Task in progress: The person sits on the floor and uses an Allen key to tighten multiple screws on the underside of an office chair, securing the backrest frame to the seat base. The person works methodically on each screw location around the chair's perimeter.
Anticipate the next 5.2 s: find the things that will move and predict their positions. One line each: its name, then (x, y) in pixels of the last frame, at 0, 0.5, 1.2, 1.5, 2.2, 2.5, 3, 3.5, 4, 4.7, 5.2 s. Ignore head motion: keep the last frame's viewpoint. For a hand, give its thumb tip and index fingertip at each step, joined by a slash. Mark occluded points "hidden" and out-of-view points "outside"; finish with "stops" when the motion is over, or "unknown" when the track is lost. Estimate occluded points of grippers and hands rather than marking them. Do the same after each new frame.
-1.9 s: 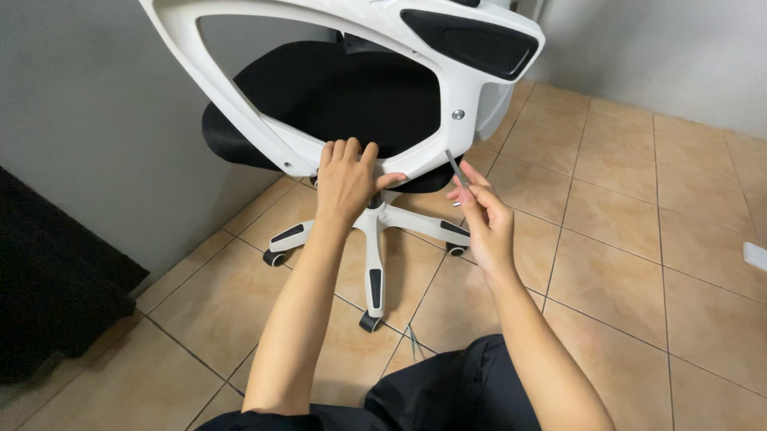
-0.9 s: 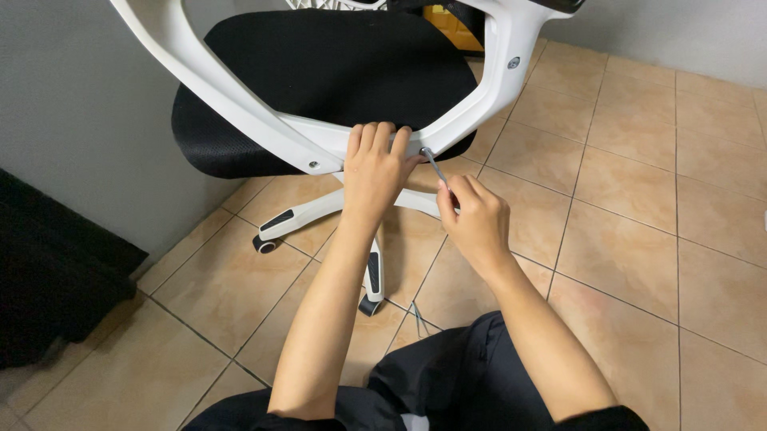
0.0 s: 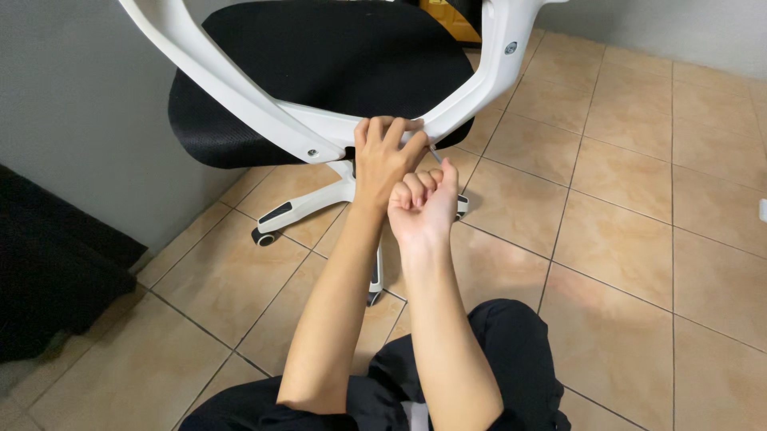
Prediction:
silver Allen key: (439, 157) (445, 156) (448, 152) (448, 154) (453, 160) (487, 176) (442, 147) (435, 149) (423, 163) (436, 149) (441, 139)
black and white office chair: (340, 84) (344, 85) (344, 81) (350, 85) (350, 80) (350, 80) (350, 80) (358, 83) (360, 86) (359, 79) (350, 74)
left hand: (425, 145)/(421, 140) (431, 144)/(427, 137) (433, 142)/(429, 133) (410, 158)/(405, 108) (437, 165)/(451, 145) (463, 172)/(461, 162) (450, 146)/(426, 133) (448, 148)/(417, 115) (446, 149)/(416, 119) (444, 145)/(412, 119) (438, 144)/(406, 122)
right hand: (446, 158)/(438, 190) (454, 154)/(447, 184) (458, 152)/(450, 179) (459, 155)/(451, 182) (470, 152)/(441, 161) (462, 168)/(466, 150) (443, 169)/(442, 162) (420, 179)/(418, 175) (408, 174)/(401, 168) (408, 174)/(424, 154) (458, 144)/(464, 132)

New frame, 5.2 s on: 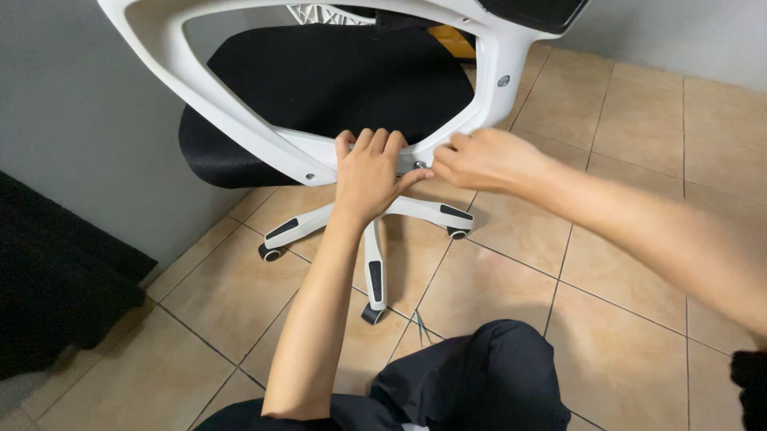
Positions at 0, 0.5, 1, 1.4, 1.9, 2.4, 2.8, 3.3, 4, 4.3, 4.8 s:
silver Allen key: (433, 168) (439, 175) (445, 183) (416, 180) (416, 179) (416, 176) (427, 163) (422, 170) (414, 180) (426, 184) (426, 185)
left hand: (429, 174)/(398, 153) (430, 198)/(401, 144) (426, 204)/(398, 141) (416, 183)/(396, 145) (419, 180)/(397, 144) (420, 177)/(392, 145) (420, 171)/(418, 183) (421, 181)/(431, 182) (328, 167)/(306, 171) (288, 125)/(236, 110) (294, 131)/(247, 114)
right hand: (449, 173)/(455, 161) (396, 138)/(406, 128) (420, 194)/(424, 201) (391, 201)/(391, 201) (391, 201)/(391, 203) (406, 201)/(401, 209) (454, 160)/(454, 157) (425, 169)/(432, 159) (423, 193)/(422, 190) (418, 196)/(415, 197) (415, 193)/(412, 192)

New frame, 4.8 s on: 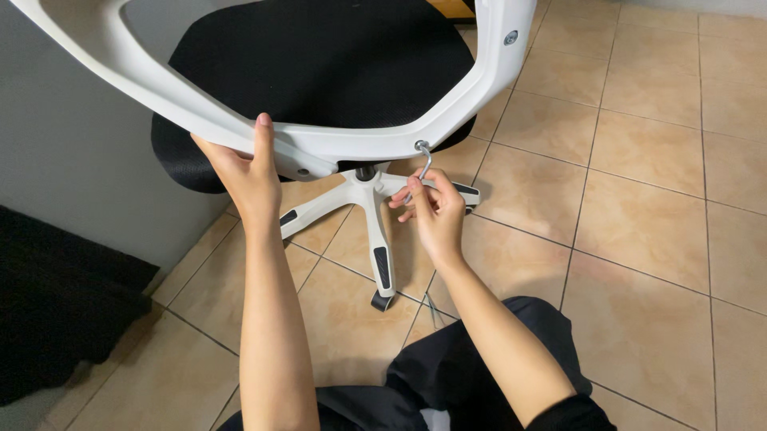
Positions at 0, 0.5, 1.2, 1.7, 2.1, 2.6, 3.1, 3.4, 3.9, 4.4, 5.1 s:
silver Allen key: (424, 169) (427, 164) (399, 172) (376, 179) (379, 175) (378, 170) (376, 170) (376, 170) (377, 176) (378, 164) (378, 145)
black and white office chair: (338, 85) (340, 84) (325, 84) (316, 81) (326, 86) (328, 89) (327, 89) (327, 85) (325, 91) stops
left hand: (264, 118)/(207, 102) (268, 117)/(201, 99) (269, 118)/(215, 103) (292, 125)/(262, 120) (378, 176)/(303, 126) (377, 173)/(292, 124) (374, 170)/(295, 125) (335, 150)/(294, 124) (367, 174)/(289, 126) (371, 176)/(289, 127) (368, 171)/(274, 122)
right hand: (412, 178)/(408, 178) (415, 176)/(410, 178) (416, 152)/(424, 146) (369, 192)/(368, 186) (364, 196)/(359, 194) (364, 194)/(356, 191) (367, 180)/(357, 190) (369, 187)/(374, 173) (381, 183)/(381, 176) (381, 180)/(374, 168) (375, 143)/(385, 144)

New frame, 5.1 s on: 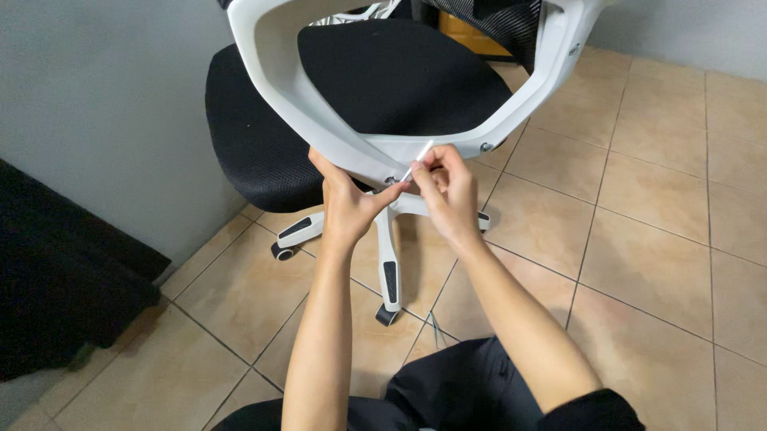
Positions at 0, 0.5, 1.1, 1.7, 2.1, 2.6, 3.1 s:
silver Allen key: (417, 162) (406, 180) (395, 200) (413, 192) (414, 176) (407, 183) (411, 184)
left hand: (405, 184)/(325, 133) (338, 182)/(340, 129) (327, 167)/(343, 129) (340, 157)/(335, 127) (341, 158)/(336, 128) (337, 162)/(336, 135) (365, 176)/(341, 132)
right hand: (415, 160)/(424, 161) (382, 172)/(390, 173) (381, 225)/(391, 222) (422, 201)/(418, 198) (432, 165)/(429, 159) (421, 163)/(418, 152) (431, 176)/(429, 176)

